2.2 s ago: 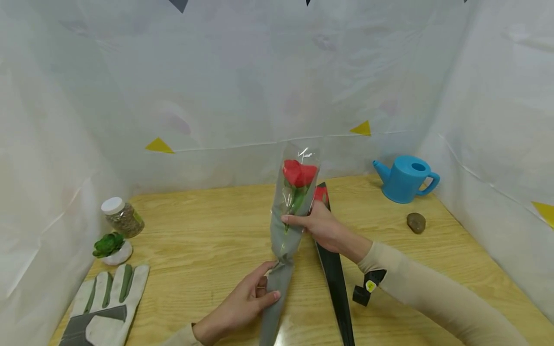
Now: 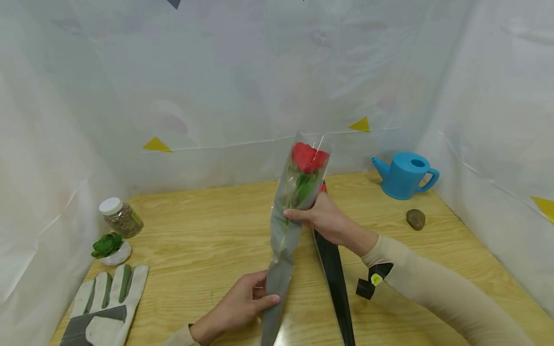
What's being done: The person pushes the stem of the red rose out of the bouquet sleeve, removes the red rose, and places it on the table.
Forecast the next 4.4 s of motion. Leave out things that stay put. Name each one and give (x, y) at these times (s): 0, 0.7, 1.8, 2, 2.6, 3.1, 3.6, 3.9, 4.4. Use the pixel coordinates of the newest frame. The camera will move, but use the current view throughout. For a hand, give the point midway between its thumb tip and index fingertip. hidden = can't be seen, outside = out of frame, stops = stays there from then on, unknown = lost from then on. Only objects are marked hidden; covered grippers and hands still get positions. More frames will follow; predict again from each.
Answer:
left hand: (285, 288) (279, 291) (278, 274) (280, 277) (283, 279) (284, 278) stops
right hand: (289, 201) (292, 196) (298, 182) (297, 183) (295, 189) (293, 194) (290, 202) stops

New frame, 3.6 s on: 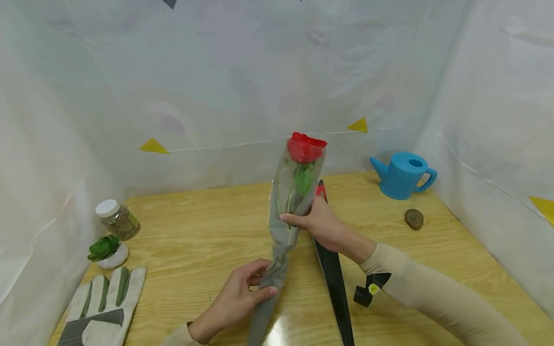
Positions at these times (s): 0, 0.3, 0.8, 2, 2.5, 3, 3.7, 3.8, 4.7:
left hand: (282, 278) (281, 278) (283, 277) (286, 296) (281, 305) (286, 293) (288, 288) stops
right hand: (287, 204) (286, 205) (286, 206) (292, 197) (298, 185) (299, 185) (296, 188) (295, 190) (290, 199)

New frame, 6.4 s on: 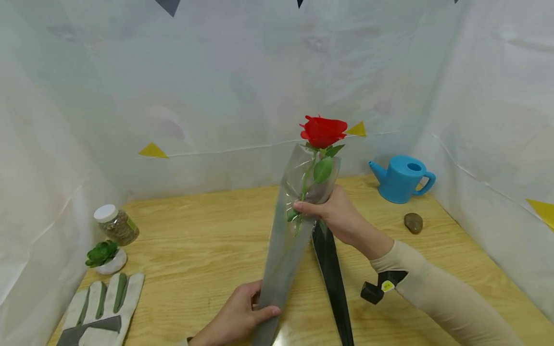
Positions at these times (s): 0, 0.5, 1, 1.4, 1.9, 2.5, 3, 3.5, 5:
red rose: (312, 170) (309, 173) (314, 175) (312, 176) (308, 179) (301, 178) (302, 179) (301, 178) (314, 169)
gray translucent bouquet sleeve: (288, 244) (286, 245) (286, 243) (286, 244) (284, 248) (282, 258) (283, 258) (283, 258) (282, 251)
right hand: (300, 194) (297, 198) (305, 186) (301, 190) (299, 196) (293, 207) (290, 218) (289, 221) (297, 197)

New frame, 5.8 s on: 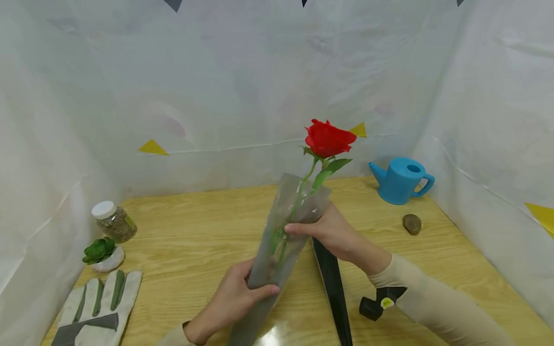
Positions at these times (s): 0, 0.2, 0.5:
right hand: (291, 211) (307, 189) (329, 160)

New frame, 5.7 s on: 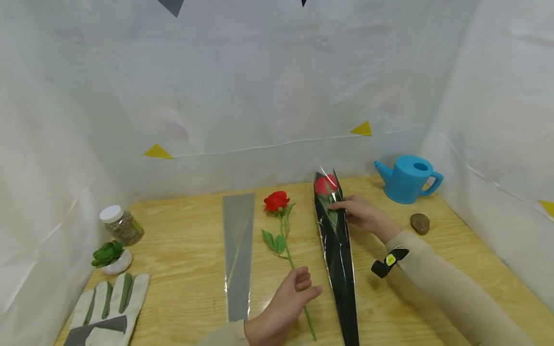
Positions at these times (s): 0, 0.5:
black bouquet sleeve: (338, 253) (328, 238)
red rose: (330, 208) (336, 193)
left hand: (317, 276) (328, 278)
right hand: (332, 206) (336, 188)

